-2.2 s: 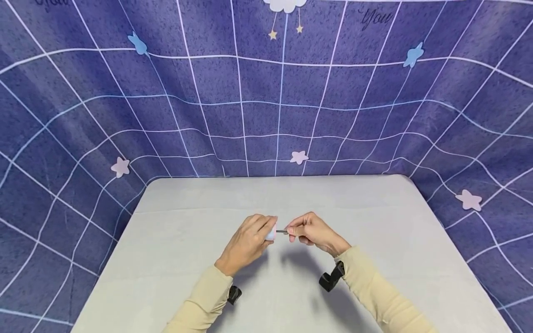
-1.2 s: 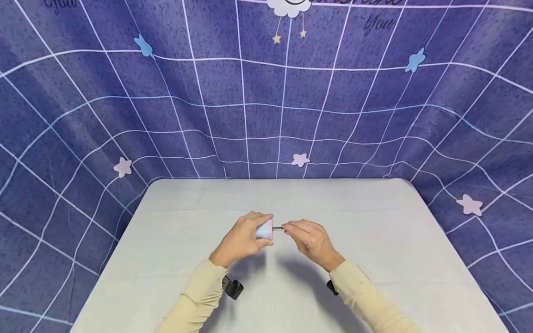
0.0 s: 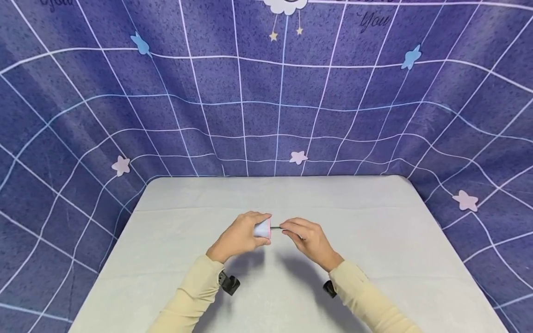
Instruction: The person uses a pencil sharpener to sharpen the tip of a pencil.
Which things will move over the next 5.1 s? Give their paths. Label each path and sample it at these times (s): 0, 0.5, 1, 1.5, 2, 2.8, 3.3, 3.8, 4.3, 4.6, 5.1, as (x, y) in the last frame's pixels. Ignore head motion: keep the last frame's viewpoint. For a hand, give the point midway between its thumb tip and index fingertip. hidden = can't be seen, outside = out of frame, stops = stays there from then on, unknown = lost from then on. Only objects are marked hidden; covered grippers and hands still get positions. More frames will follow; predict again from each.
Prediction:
blue and pink pencil sharpener: (262, 229) (271, 240) (264, 234) (262, 233) (273, 239) (259, 233) (273, 242) (267, 234) (261, 231) (263, 232) (268, 239)
dark pencil: (280, 228) (285, 240) (285, 232) (279, 233) (286, 238) (277, 234) (287, 242) (287, 232) (279, 232) (281, 232) (283, 238)
left hand: (266, 228) (268, 236) (266, 232) (267, 235) (271, 234) (263, 238) (270, 241) (268, 233) (266, 234) (266, 234) (268, 238)
right hand: (276, 229) (276, 239) (275, 235) (275, 233) (278, 239) (272, 235) (276, 243) (276, 234) (274, 232) (272, 232) (275, 239)

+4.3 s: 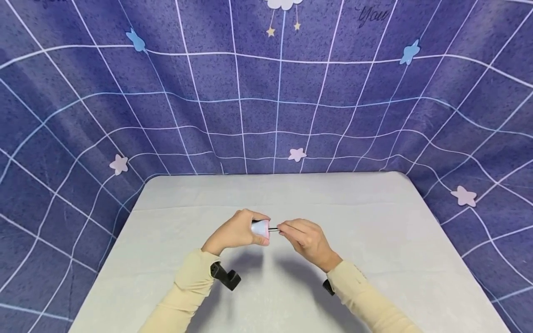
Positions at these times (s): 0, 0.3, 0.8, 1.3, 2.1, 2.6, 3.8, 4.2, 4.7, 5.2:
blue and pink pencil sharpener: (260, 228) (262, 230) (267, 237) (260, 232) (273, 240) (262, 233) (268, 237) (260, 234) (266, 236) (271, 241)
dark pencil: (278, 229) (280, 230) (282, 235) (279, 234) (286, 238) (284, 233) (283, 237) (279, 236) (286, 236) (284, 239)
right hand: (273, 229) (271, 230) (274, 237) (274, 233) (280, 240) (274, 235) (275, 237) (274, 237) (275, 238) (278, 240)

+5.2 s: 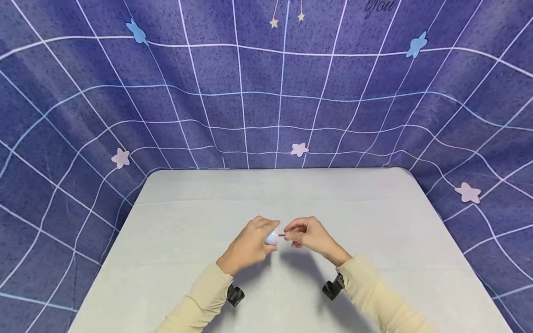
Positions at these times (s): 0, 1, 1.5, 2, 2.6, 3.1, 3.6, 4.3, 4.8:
blue and pink pencil sharpener: (272, 237) (265, 232) (271, 237) (264, 225) (267, 231) (269, 233) (263, 231) (273, 241) (264, 230)

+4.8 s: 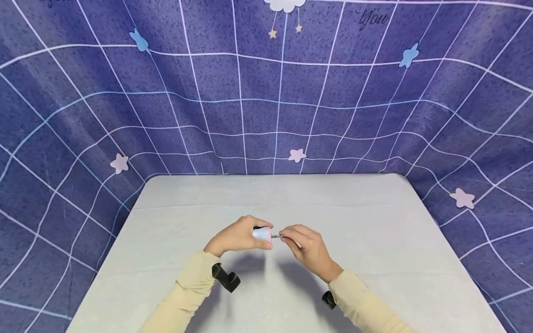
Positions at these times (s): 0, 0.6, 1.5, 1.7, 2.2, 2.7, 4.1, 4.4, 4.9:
blue and pink pencil sharpener: (262, 234) (268, 246) (260, 238) (262, 239) (271, 249) (259, 239) (262, 242) (261, 243) (273, 251)
dark pencil: (281, 236) (285, 250) (278, 241) (279, 241) (286, 248) (279, 242) (280, 245) (279, 245) (288, 251)
left hand: (267, 238) (271, 247) (267, 243) (268, 241) (274, 246) (265, 242) (268, 251) (268, 250) (277, 250)
right hand: (274, 237) (275, 250) (276, 241) (274, 242) (278, 249) (274, 241) (277, 242) (274, 246) (281, 253)

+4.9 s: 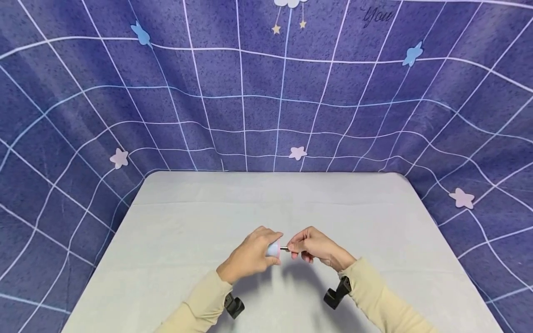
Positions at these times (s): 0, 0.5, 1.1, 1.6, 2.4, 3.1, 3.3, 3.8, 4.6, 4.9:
blue and pink pencil sharpener: (273, 249) (262, 239) (268, 242) (263, 237) (272, 247) (263, 240) (267, 242) (276, 255) (261, 241) (270, 247)
dark pencil: (288, 249) (280, 242) (283, 245) (286, 237) (288, 247) (281, 243) (284, 242) (291, 253) (279, 245) (285, 250)
left hand: (277, 248) (268, 247) (273, 244) (269, 239) (274, 246) (271, 244) (273, 245) (276, 254) (268, 251) (274, 249)
right hand: (282, 251) (277, 241) (276, 247) (276, 241) (281, 249) (277, 243) (275, 245) (281, 257) (274, 244) (276, 249)

